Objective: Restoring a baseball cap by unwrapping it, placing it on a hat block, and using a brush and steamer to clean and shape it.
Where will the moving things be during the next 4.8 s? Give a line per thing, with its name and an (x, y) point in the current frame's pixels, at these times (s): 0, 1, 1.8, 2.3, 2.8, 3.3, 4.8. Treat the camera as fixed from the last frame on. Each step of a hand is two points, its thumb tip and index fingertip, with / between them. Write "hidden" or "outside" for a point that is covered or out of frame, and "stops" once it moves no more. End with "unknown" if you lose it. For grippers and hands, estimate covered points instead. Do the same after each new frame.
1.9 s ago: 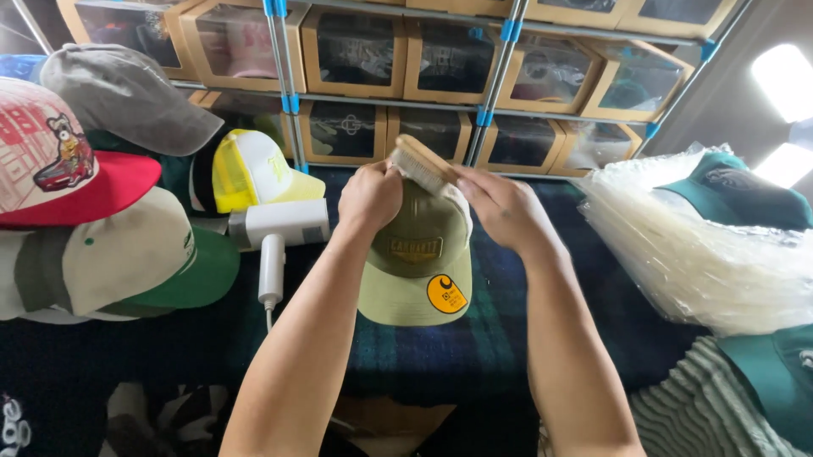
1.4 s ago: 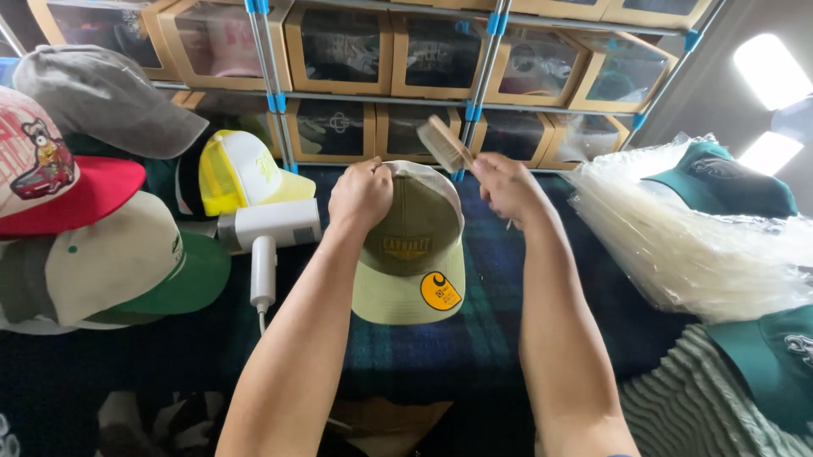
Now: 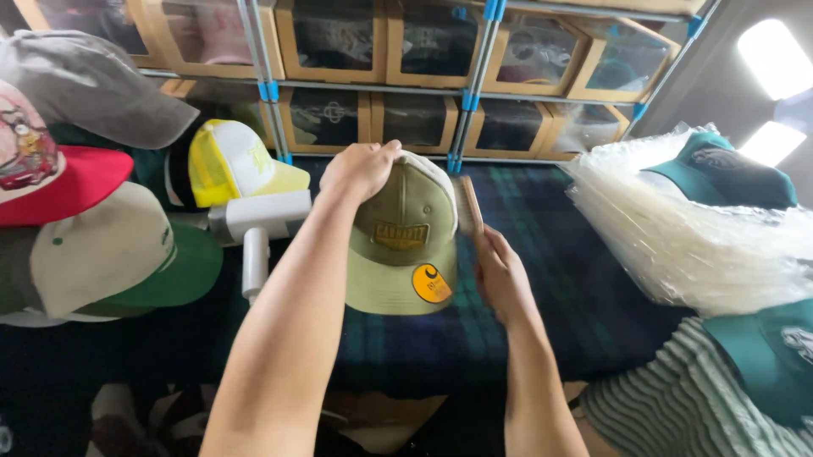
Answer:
wooden bristle brush: (471, 209) (459, 184) (424, 91) (340, 141) (354, 164) (357, 153) (383, 157)
left hand: (396, 146)/(382, 156) (384, 158)/(376, 154) (424, 164)/(422, 122) (318, 149)/(319, 154) (339, 161)/(337, 174) (349, 155)/(347, 169) (355, 180)/(361, 162)
right hand: (480, 239)/(471, 226) (476, 198)/(472, 194) (417, 183)/(433, 134) (392, 210)/(402, 187) (386, 209)/(394, 185) (416, 168)/(415, 158) (415, 170)/(414, 159)

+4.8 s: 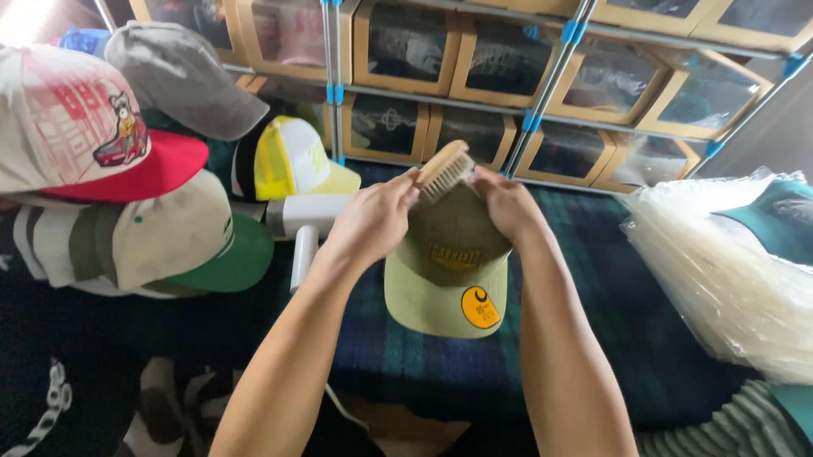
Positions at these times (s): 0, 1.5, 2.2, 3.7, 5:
wooden bristle brush: (442, 171) (393, 185) (441, 157) (405, 165) (416, 187)
left hand: (412, 192)/(419, 174) (373, 201)/(377, 207) (408, 160)/(407, 173) (384, 177)/(381, 189) (393, 231)/(392, 193)
right hand: (472, 187)/(470, 176) (492, 176)/(482, 170) (502, 184)/(485, 178) (510, 196)/(494, 195) (510, 199)/(493, 203)

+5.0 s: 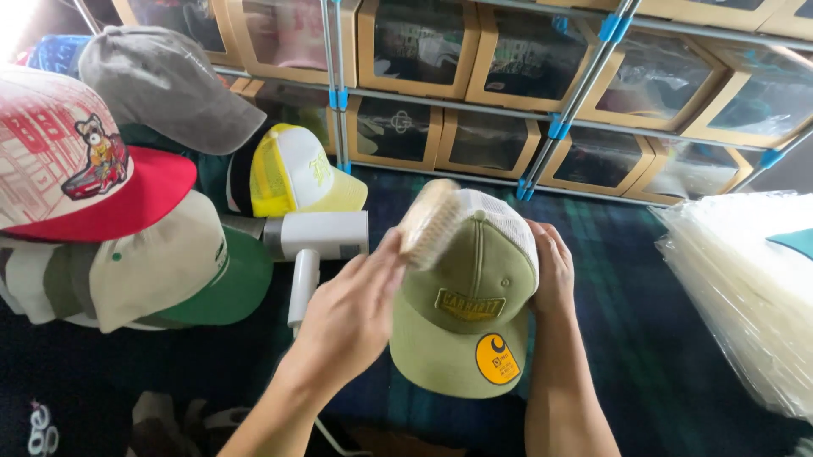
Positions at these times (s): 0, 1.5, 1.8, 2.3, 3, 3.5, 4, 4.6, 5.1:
wooden bristle brush: (427, 226) (392, 241) (420, 200) (462, 145) (443, 183) (491, 186) (491, 170) (547, 222) (561, 248)
left hand: (399, 279)/(400, 231) (373, 282)/(379, 252) (384, 233)/(394, 208) (462, 220)/(431, 175) (515, 292)/(515, 251) (509, 291)/(506, 248) (449, 196)/(455, 185) (433, 187)/(436, 200) (478, 209)/(478, 195)
right hand: (535, 226)/(514, 228) (539, 226)/(520, 222) (538, 225)/(518, 223) (515, 239)/(513, 209) (480, 192)/(464, 177) (519, 196)/(514, 202) (539, 190)/(524, 178) (574, 252)/(559, 245) (575, 295)/(563, 277)

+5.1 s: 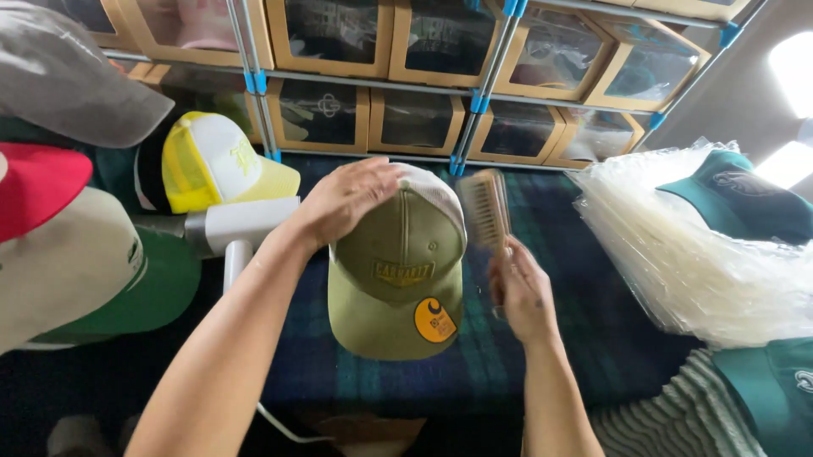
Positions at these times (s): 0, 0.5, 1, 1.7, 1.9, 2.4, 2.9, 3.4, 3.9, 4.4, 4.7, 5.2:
wooden bristle brush: (488, 211) (496, 203) (439, 246) (515, 279) (457, 300) (498, 276) (491, 213) (433, 235) (495, 227) (474, 290) (506, 281) (484, 266)
left hand: (401, 176)/(404, 166) (373, 164)/(381, 160) (375, 167)/(383, 161) (400, 177)/(401, 169) (395, 170)/(398, 163) (390, 165)/(389, 163) (389, 170)/(384, 166) (392, 170)/(391, 159) (388, 166)/(387, 159) (385, 170)/(393, 162) stops
right hand: (504, 251)/(493, 237) (513, 235)/(521, 232) (460, 278)/(463, 272) (531, 315)/(537, 303) (485, 326)/(482, 308) (522, 305)/(524, 290) (505, 254)/(508, 252) (463, 266)/(464, 269) (504, 266)/(511, 263) (499, 315)/(506, 308) (530, 308)/(539, 297) (512, 288)/(513, 294)

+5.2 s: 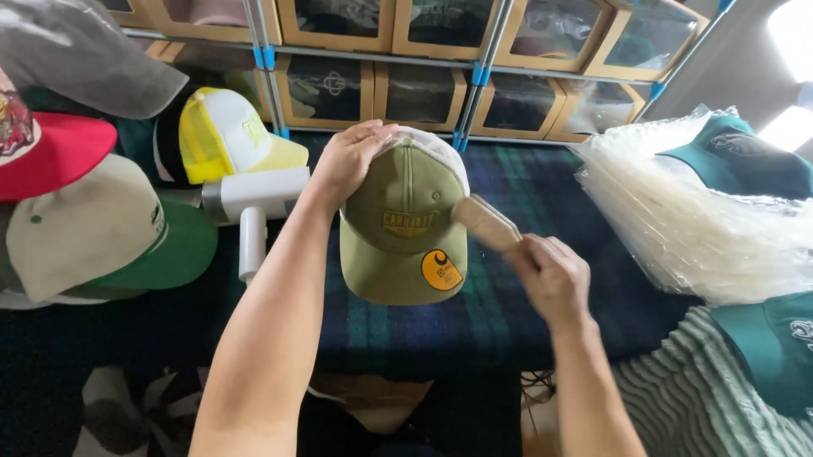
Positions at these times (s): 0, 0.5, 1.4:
wooden bristle brush: (488, 225) (426, 207) (459, 140)
right hand: (515, 245)/(516, 251) (455, 237)/(465, 232) (480, 179)/(479, 153)

